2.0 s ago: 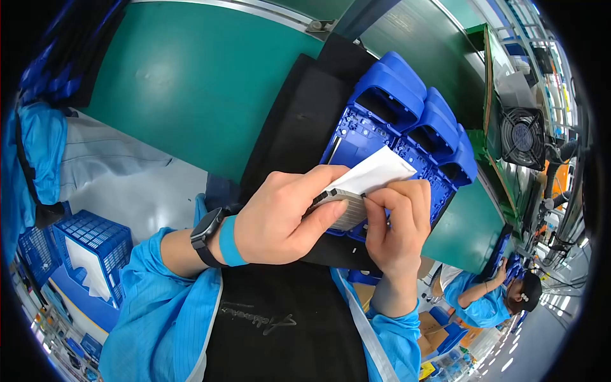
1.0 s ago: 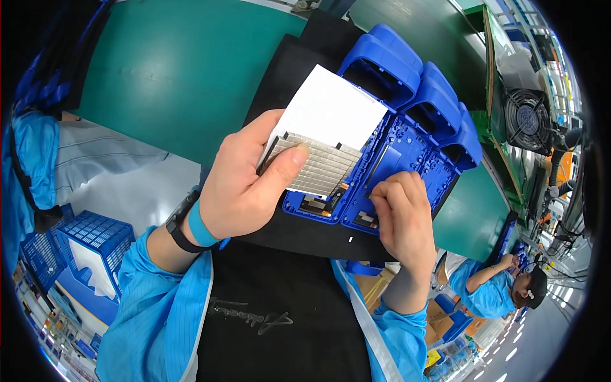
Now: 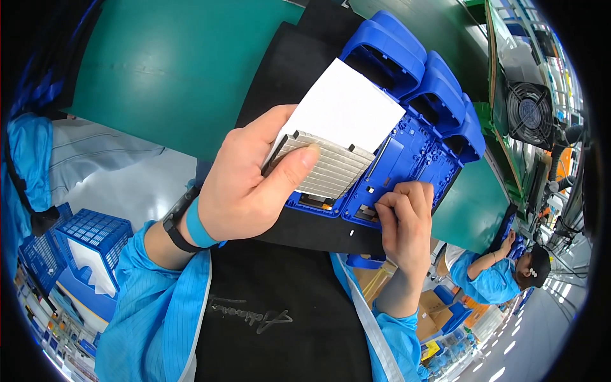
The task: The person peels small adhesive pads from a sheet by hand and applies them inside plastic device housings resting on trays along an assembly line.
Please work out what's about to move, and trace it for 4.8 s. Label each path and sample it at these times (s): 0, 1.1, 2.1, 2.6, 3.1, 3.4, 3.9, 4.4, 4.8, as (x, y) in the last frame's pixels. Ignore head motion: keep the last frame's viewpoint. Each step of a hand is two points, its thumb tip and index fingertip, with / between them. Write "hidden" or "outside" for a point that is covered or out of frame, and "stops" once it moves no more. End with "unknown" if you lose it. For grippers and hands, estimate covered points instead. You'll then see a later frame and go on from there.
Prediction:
white sheet of grey adhesive pads: (333, 131) (372, 184) (351, 156) (350, 156) (350, 156) (350, 157) (338, 153) (260, 151) (448, 270)
black tray with three blue housings: (391, 153) (391, 153) (391, 153) (391, 153) (391, 153) (391, 153) (391, 153) (380, 161) (443, 204)
small grey adhesive pad: hidden (374, 192) (401, 210) (397, 210) (398, 215) (398, 215) (398, 215) (398, 215) hidden
left hand: (313, 152)/(323, 119) (350, 198)/(366, 166) (329, 168)/(338, 141) (327, 168)/(335, 145) (326, 169)/(335, 142) (328, 168)/(336, 142) (305, 166)/(318, 136) (214, 172)/(232, 104) (444, 270)/(440, 255)
right hand: (383, 205)/(386, 203) (381, 193)/(387, 194) (410, 212)/(411, 211) (406, 214)/(408, 212) (411, 223)/(417, 222) (406, 224)/(412, 223) (406, 222)/(421, 215) (426, 215)/(426, 202) (468, 240)/(469, 230)

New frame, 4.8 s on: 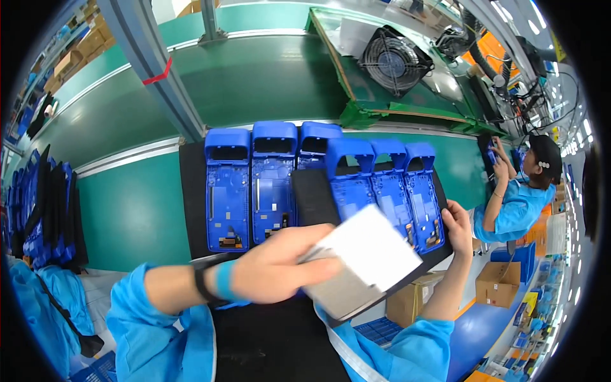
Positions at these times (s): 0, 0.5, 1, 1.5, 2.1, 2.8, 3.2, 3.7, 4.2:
white sheet of grey adhesive pads: (360, 261) (403, 205) (366, 206) (274, 208) (233, 215) (179, 230) stops
black tray with three blue housings: (382, 205) (421, 187) (435, 182) (423, 185) stops
small grey adhesive pad: hidden hidden hidden (309, 213) (259, 222) (233, 223) stops
left hand: (340, 263)/(351, 253) (395, 201)/(401, 201) (354, 204)/(362, 197) (259, 224)/(263, 204) (220, 226)/(220, 209) (171, 245)/(170, 228) stops
right hand: (443, 210)/(438, 201) (396, 245)/(409, 223) (455, 241)/(459, 239) (314, 218)/(315, 214) (269, 219)/(263, 220) (237, 220)/(236, 218) (237, 218)/(238, 216) (239, 220)/(240, 217) (248, 224)/(248, 224)

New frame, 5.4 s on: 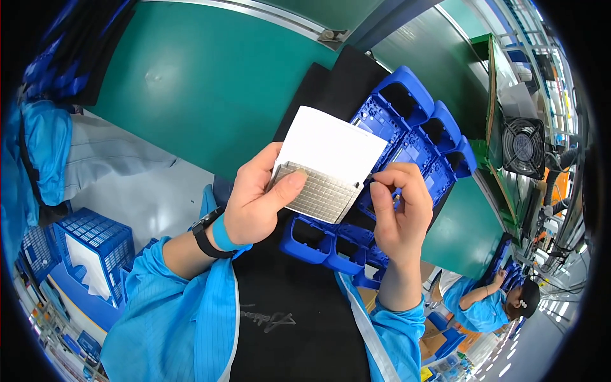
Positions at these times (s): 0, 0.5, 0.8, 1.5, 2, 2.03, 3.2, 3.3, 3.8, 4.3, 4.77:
white sheet of grey adhesive pads: (326, 165) (329, 182) (332, 185) (335, 184) (344, 173) (345, 174) (363, 174) (365, 176) (365, 179) (314, 155) (319, 155)
small grey adhesive pad: hidden hidden hidden hidden hidden hidden (345, 191) (351, 191) (373, 192) (388, 193) (381, 187)
left hand: (300, 175)/(310, 148) (307, 179)/(330, 162) (308, 181)/(334, 168) (319, 183)/(336, 162) (331, 194)/(328, 158) (333, 195)/(331, 158) (341, 200)/(352, 166) (349, 201)/(358, 167) (350, 205)/(360, 171) (308, 172)/(306, 146) (312, 175)/(309, 148)
right hand: (371, 187)/(377, 178) (376, 197)/(380, 184) (374, 200)/(379, 190) (374, 198)/(381, 193) (365, 198)/(372, 193) (361, 199)/(369, 193) (354, 191)/(359, 190) (349, 191)/(354, 190) (345, 196)/(353, 190) (394, 193)/(395, 194) (388, 189)/(389, 187)

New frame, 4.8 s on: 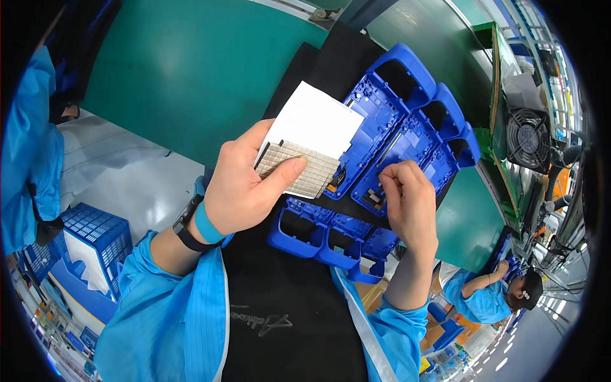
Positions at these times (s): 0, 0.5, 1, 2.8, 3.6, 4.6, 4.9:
small grey adhesive pad: (379, 176) (384, 177) (386, 186) (383, 176) (380, 176) (379, 188) (383, 186)
right hand: (387, 177)/(387, 176) (390, 180)/(393, 178) (393, 186)/(395, 186) (391, 176)/(391, 176) (390, 176)/(389, 175) (381, 191)/(387, 187) (386, 191)/(390, 186)

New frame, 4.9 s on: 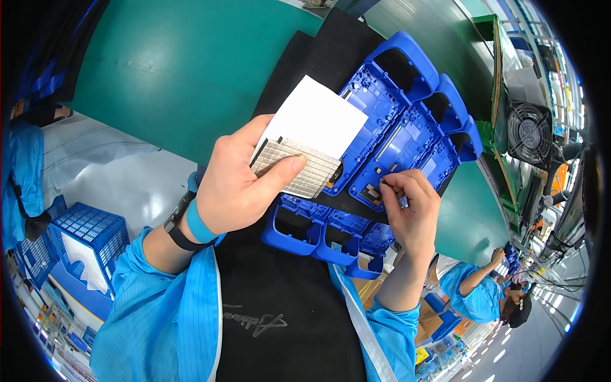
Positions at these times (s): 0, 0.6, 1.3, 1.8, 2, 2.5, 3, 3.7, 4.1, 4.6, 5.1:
small grey adhesive pad: (382, 180) (382, 183) (381, 182) (378, 185) (382, 190) (416, 214) (441, 213) (429, 200) (431, 212) (380, 192) (378, 190)
right hand: (386, 185)/(389, 181) (387, 187)/(390, 181) (387, 188)/(387, 181) (385, 190)/(384, 183) (386, 194)/(388, 190) (410, 218)/(411, 212) (446, 219)/(435, 220) (439, 201)/(430, 204) (436, 219)/(436, 204) (383, 194)/(386, 191) (383, 193)/(386, 190)

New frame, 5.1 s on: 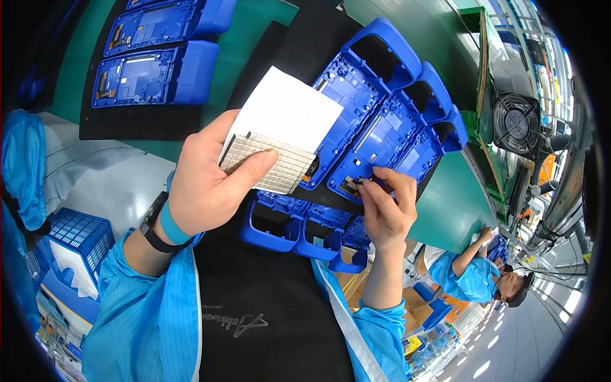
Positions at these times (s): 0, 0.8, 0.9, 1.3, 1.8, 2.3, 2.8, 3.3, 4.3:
white sheet of grey adhesive pads: (281, 131) (281, 131) (281, 131) (281, 130) (281, 130) (282, 130) (353, 186) (358, 197) (356, 196)
small grey adhesive pad: (359, 182) (365, 181) (371, 183) (368, 181) (363, 180) (362, 180) (370, 217) (353, 225) (353, 224)
right hand: (365, 185)/(368, 182) (370, 185)/(374, 182) (372, 187)/(378, 185) (369, 185)/(375, 182) (366, 183)/(371, 181) (368, 181)/(372, 178) (381, 206)/(380, 216) (356, 218)/(359, 225) (347, 226)/(356, 234)

